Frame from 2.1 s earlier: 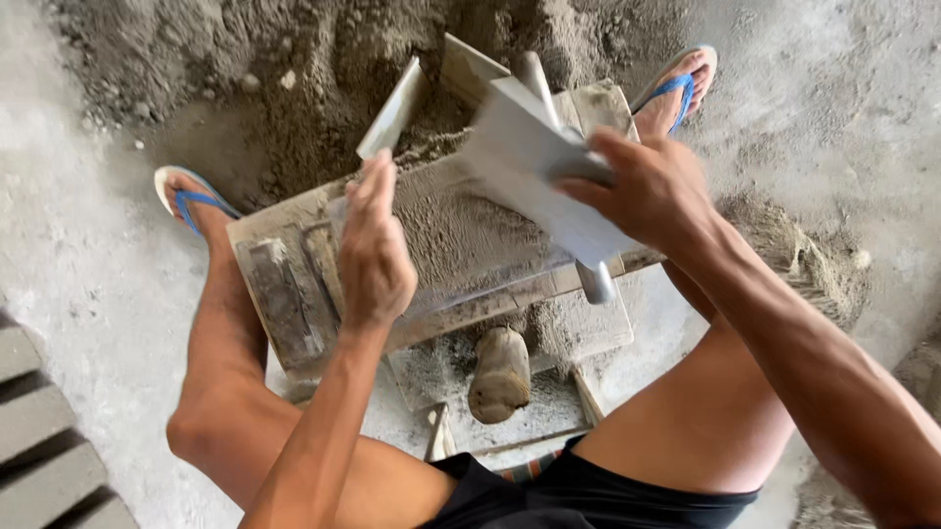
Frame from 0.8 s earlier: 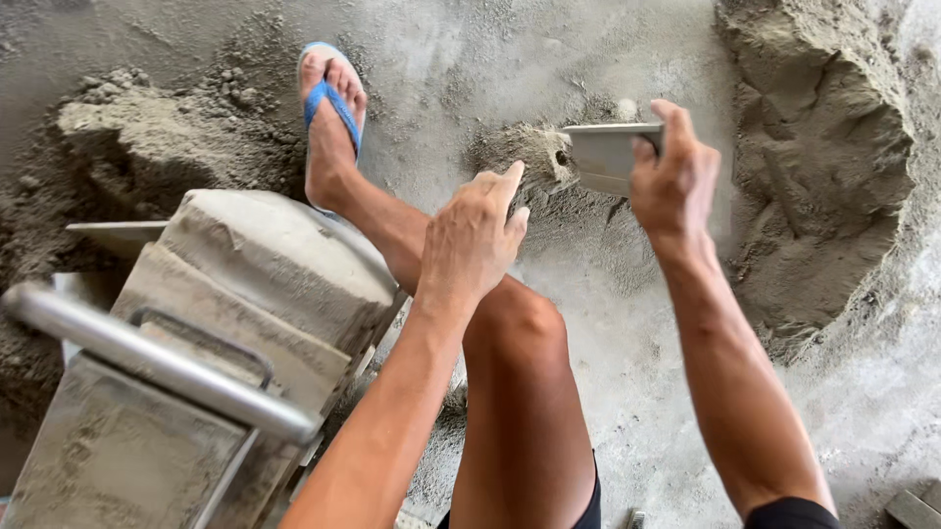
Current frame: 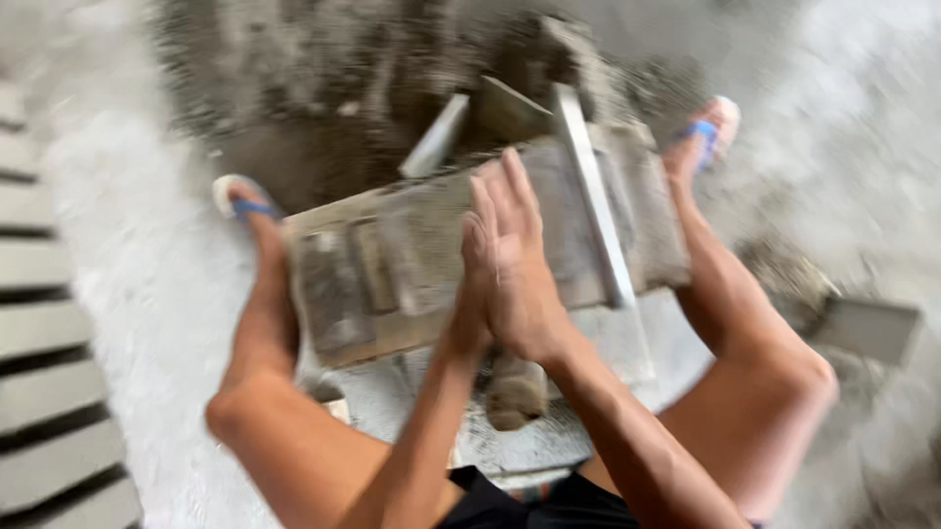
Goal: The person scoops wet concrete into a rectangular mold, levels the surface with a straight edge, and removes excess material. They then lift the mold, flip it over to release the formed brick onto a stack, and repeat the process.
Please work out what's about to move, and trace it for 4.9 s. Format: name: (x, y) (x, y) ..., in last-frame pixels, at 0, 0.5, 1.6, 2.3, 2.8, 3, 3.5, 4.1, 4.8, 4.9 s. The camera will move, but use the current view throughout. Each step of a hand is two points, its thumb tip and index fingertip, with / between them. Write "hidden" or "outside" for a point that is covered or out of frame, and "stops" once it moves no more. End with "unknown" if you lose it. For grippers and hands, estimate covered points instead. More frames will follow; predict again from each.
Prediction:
steel pipe: (594, 195) (594, 195) (606, 205) (627, 270) (510, 306) (511, 251) (509, 306) (519, 268) (632, 266) (657, 229)
press lid with block handle: (331, 287) (335, 272) (511, 230) (506, 236) (488, 240) (480, 247) (490, 235) stops
left hand: (485, 223)/(479, 181) (362, 264)/(323, 283) (539, 263)/(512, 220) (545, 256)/(515, 197) (480, 296)/(444, 217) (480, 306)/(446, 224) (479, 299)/(444, 221) (479, 300)/(446, 221) (389, 213)/(376, 205) (372, 217)/(374, 229)
right hand: (513, 240)/(516, 175) (442, 285)/(455, 293) (639, 230)/(635, 238) (643, 242)/(648, 233) (490, 261)/(495, 294) (496, 253)/(496, 268) (492, 259)/(504, 286) (511, 264)/(521, 283) (614, 234)/(617, 273) (636, 208)/(658, 244)

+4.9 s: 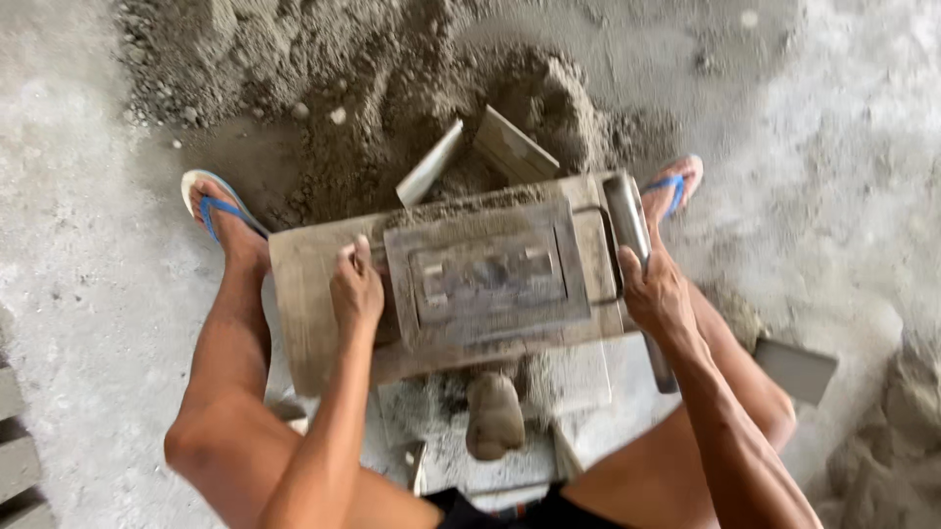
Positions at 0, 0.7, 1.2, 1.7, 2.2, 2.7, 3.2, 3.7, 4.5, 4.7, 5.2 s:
steel pipe: (643, 279) (622, 259) stops
press lid with block handle: (487, 275) (493, 300) (473, 208) (514, 450) (524, 476) (524, 476) (523, 461) (445, 396) (302, 301) (313, 320) (313, 320)
rectangular metal brick mold with handles: (487, 276) (492, 292) (472, 207) (517, 437) (504, 405) (495, 398) stops
left hand: (361, 247)/(359, 255) (367, 272)/(371, 284) (347, 209)/(354, 227) (409, 352)/(400, 356) (408, 398)/(415, 407) (406, 408)/(410, 413) (557, 515)/(548, 456) (465, 435)/(427, 400) (327, 300)/(283, 304) (371, 372)/(392, 383) (423, 417)/(455, 416)
right hand: (623, 255)/(637, 287) (591, 223)/(585, 232) (553, 127)/(549, 140) (640, 398)/(628, 402) (598, 370)/(594, 375) (606, 377)/(599, 371) (615, 513)/(606, 468) (534, 431)/(509, 412) (380, 292)/(357, 258) (518, 353)/(504, 329) (593, 409)/(582, 407)

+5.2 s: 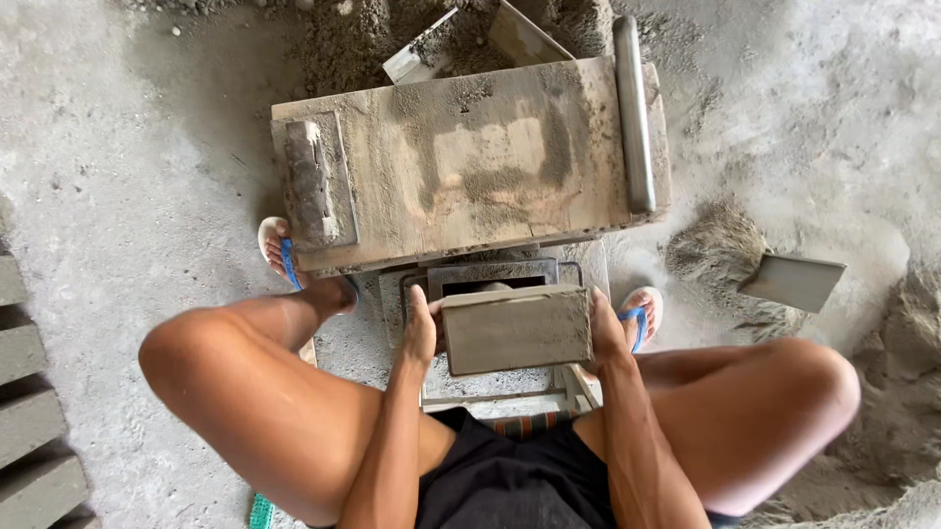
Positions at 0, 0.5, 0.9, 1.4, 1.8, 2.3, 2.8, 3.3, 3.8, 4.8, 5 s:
fresh concrete brick: (518, 329) (443, 172) hidden hidden hidden hidden hidden outside outside outside outside
left hand: (421, 292)/(452, 304) (307, 176)/(386, 186) unknown
right hand: (589, 294)/(577, 301) (521, 192)/(520, 126) unknown

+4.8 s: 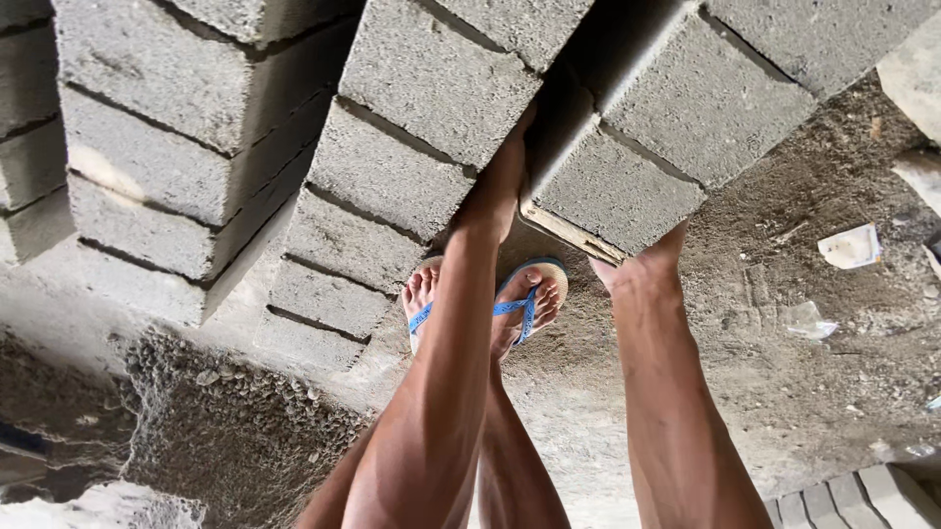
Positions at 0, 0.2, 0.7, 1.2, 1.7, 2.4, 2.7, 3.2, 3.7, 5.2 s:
black rectangular base plate: (568, 232) (572, 230) outside hidden hidden outside outside outside outside outside
left hand: (535, 109)/(553, 115) (535, 168)/(538, 153) outside unknown
right hand: (676, 192)/(635, 180) (621, 196)/(602, 188) outside/(592, 524) unknown

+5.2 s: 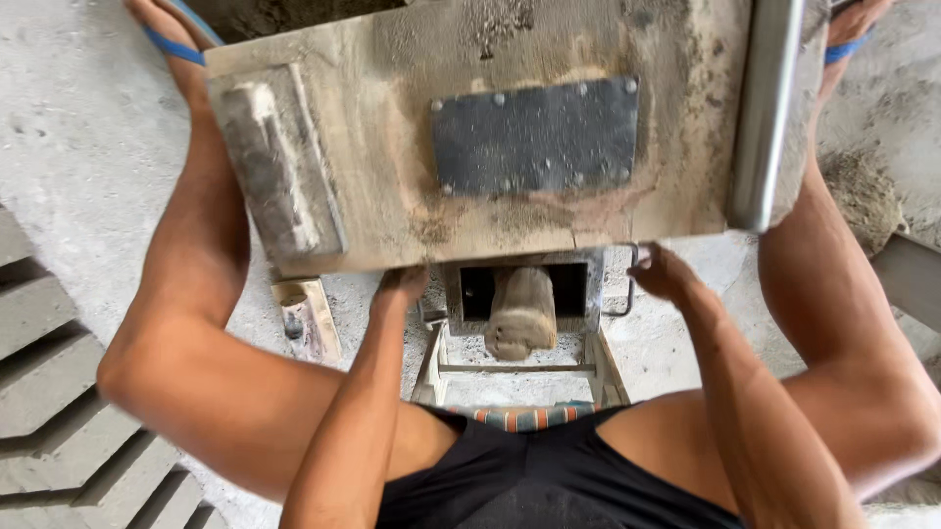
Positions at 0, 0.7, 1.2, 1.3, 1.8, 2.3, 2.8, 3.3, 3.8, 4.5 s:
rectangular metal brick mold with handles: (523, 291) (551, 308) (548, 145) stops
left hand: (434, 271)/(431, 294) (342, 282)/(373, 294) (321, 97)/(344, 116) (304, 44)/(322, 49) outside outside outside outside outside outside
right hand: (635, 276)/(642, 254) (765, 269)/(720, 268) (776, 52)/(730, 90) (782, 35)/(748, 80) outside outside outside outside outside outside

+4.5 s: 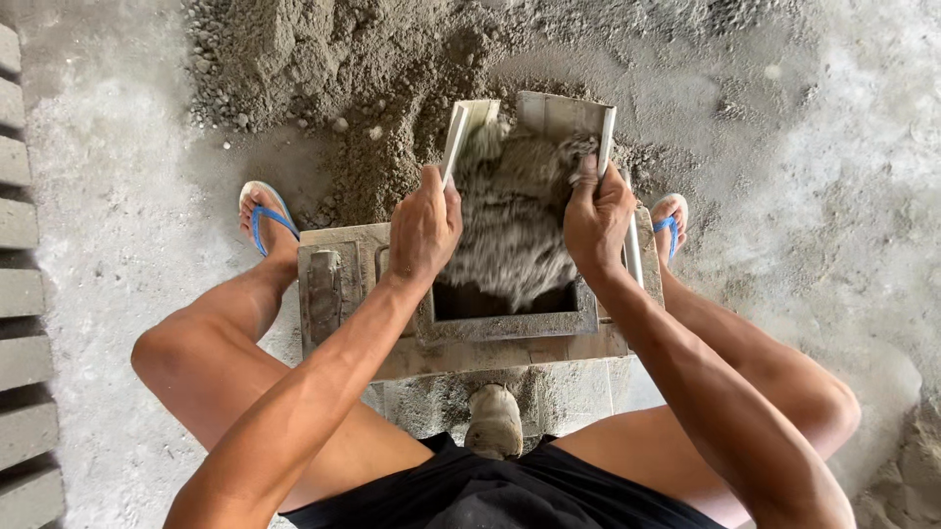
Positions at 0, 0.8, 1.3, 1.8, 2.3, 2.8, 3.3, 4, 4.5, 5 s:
pale rectangular scoop plate: (465, 154) (499, 220) (425, 127) (395, 205) (439, 265) (501, 237) (448, 230) (370, 301) (452, 125) (472, 133)
grooved rectangular scoop plate: (568, 140) (535, 286) (513, 175) (468, 188) (544, 226) (539, 380) (544, 242) (672, 312) (607, 134) (513, 129)
left hand: (453, 190)/(450, 184) (460, 226)/(486, 212) (426, 146)/(416, 136) (393, 224)/(376, 206) (450, 307)/(430, 269) (469, 260)/(487, 238) (439, 272)/(437, 241) (374, 340)/(362, 325) (440, 146)/(436, 132) (390, 213)/(396, 219)
right hand: (595, 161)/(582, 197) (580, 286)/(568, 283) (530, 181)/(537, 184) (493, 190)/(485, 186) (577, 265)/(550, 235) (588, 344)/(558, 340) (595, 263)/(563, 247) (677, 326)/(686, 337) (598, 164)/(612, 177) (612, 250)/(621, 277)

